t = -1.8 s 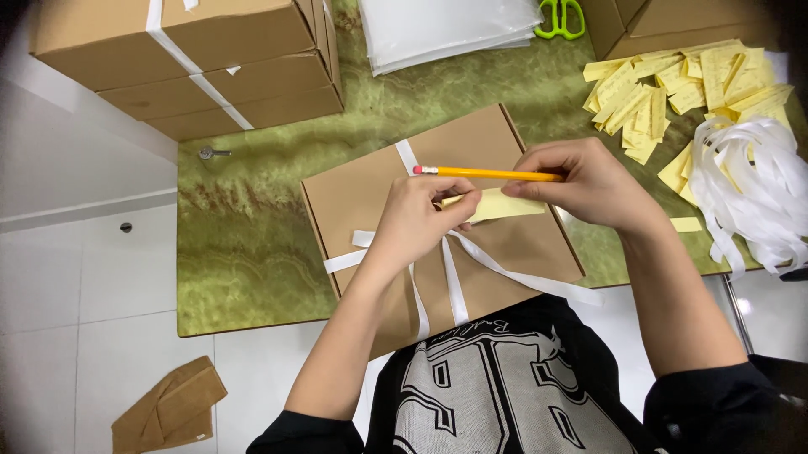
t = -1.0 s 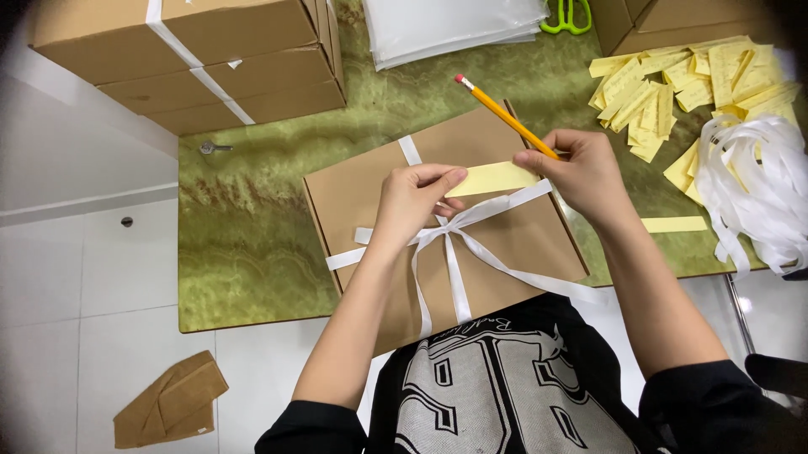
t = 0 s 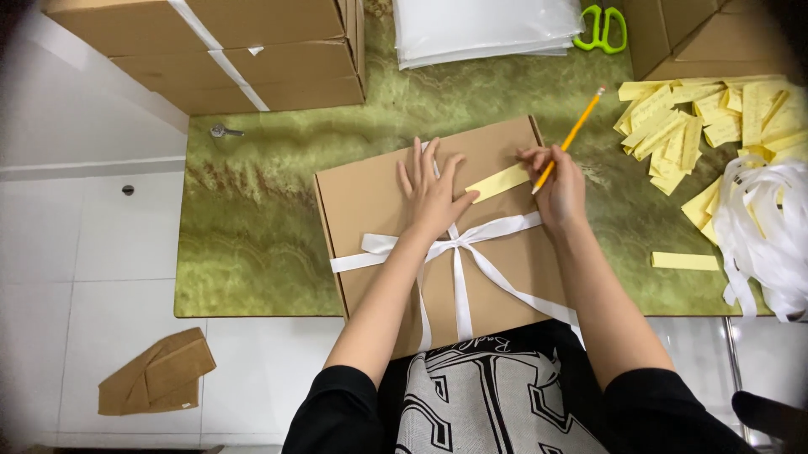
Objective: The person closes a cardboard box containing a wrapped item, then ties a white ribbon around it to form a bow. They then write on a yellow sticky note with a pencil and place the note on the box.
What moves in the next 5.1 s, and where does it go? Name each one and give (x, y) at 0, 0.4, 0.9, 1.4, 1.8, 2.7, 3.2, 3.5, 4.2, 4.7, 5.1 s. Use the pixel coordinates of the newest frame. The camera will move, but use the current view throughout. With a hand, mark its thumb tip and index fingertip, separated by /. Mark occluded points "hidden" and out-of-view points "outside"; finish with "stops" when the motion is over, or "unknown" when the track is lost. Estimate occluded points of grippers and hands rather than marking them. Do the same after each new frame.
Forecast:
yellow pencil with pink eraser: (568, 140) (559, 151) (550, 156) (551, 166) (546, 174) (536, 184) (545, 183) (546, 184) (548, 182) (564, 180) (554, 175)
yellow sticky note strip: (497, 184) (491, 184) (483, 186) (472, 187) (483, 180) stops
left hand: (475, 195)/(463, 159) (477, 199)/(460, 160) (480, 203)/(454, 151) (480, 202)/(440, 152) (476, 203)/(441, 152) (473, 202)/(442, 152) (473, 202)/(443, 153) (474, 203)/(443, 154) (473, 204)/(443, 153) (471, 205)/(445, 151) (470, 204)/(464, 180)
right hand: (554, 145)/(538, 168) (509, 156)/(503, 160) (492, 167)/(497, 162) (484, 172)/(489, 170) (477, 186)/(482, 177) (478, 192)/(476, 186) (481, 193)/(480, 189) (484, 191)/(483, 186) (487, 189)/(486, 186) (493, 180)/(493, 173) (489, 188)/(487, 184)

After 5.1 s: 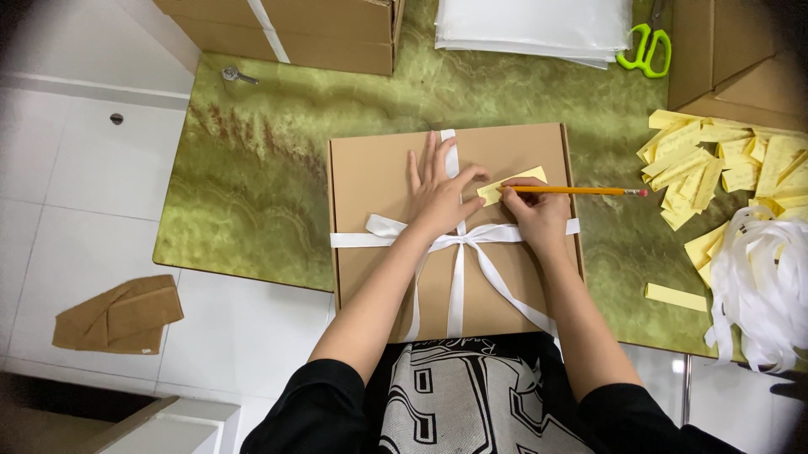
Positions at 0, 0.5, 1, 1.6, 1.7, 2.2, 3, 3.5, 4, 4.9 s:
yellow pencil with pink eraser: (574, 190) (572, 188) (572, 187) (574, 191) (578, 186) (579, 185) (581, 191) (583, 192) (585, 189) (591, 188)
right hand: (505, 190)/(504, 186) (507, 190)/(507, 186) (508, 189)/(506, 183) (512, 188)/(509, 185) (513, 190)/(511, 186) (515, 190)/(513, 187) (519, 187)/(516, 185) (520, 188)/(517, 186) (522, 186)/(519, 183) (527, 181)/(525, 177)

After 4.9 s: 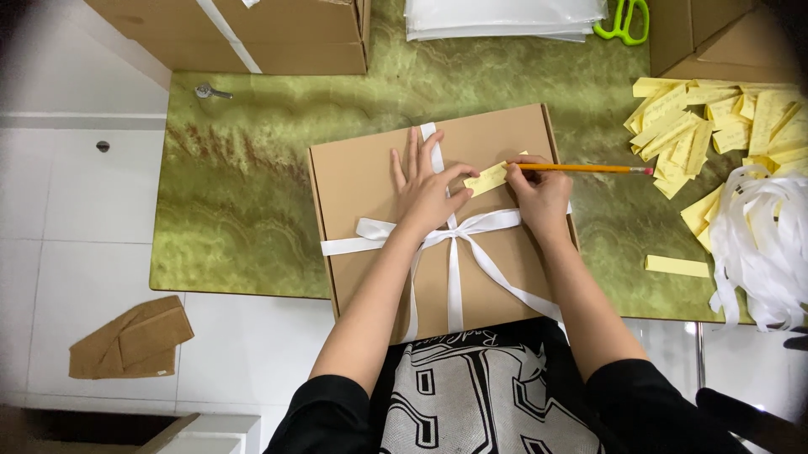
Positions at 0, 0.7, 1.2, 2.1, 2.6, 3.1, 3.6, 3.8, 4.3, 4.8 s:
yellow pencil with pink eraser: (578, 168) (581, 162) (582, 165) (595, 164) (590, 166) (592, 166) (595, 165) (597, 167) (551, 182) (547, 185)
right hand: (514, 167)/(511, 163) (516, 168)/(514, 164) (519, 167)/(517, 163) (529, 161)/(526, 158) (529, 162)/(527, 157) (530, 163)/(528, 158) (532, 163)/(528, 158) (537, 160)/(533, 157) (491, 187)/(489, 182) (486, 189)/(482, 183)

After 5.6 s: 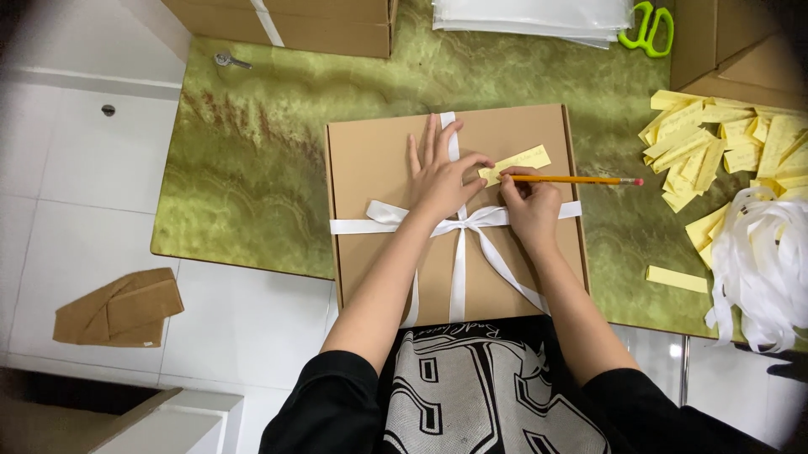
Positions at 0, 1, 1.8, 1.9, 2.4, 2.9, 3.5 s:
yellow pencil with pink eraser: (569, 179) (648, 194) (646, 196) (646, 196) (643, 197) (574, 179) (575, 167)
right hand: (507, 181)/(502, 178) (571, 176)/(570, 173) (572, 178)/(569, 176) (570, 179)/(568, 177) (569, 178)/(567, 175) (508, 174)/(508, 166) (511, 177)/(506, 176)

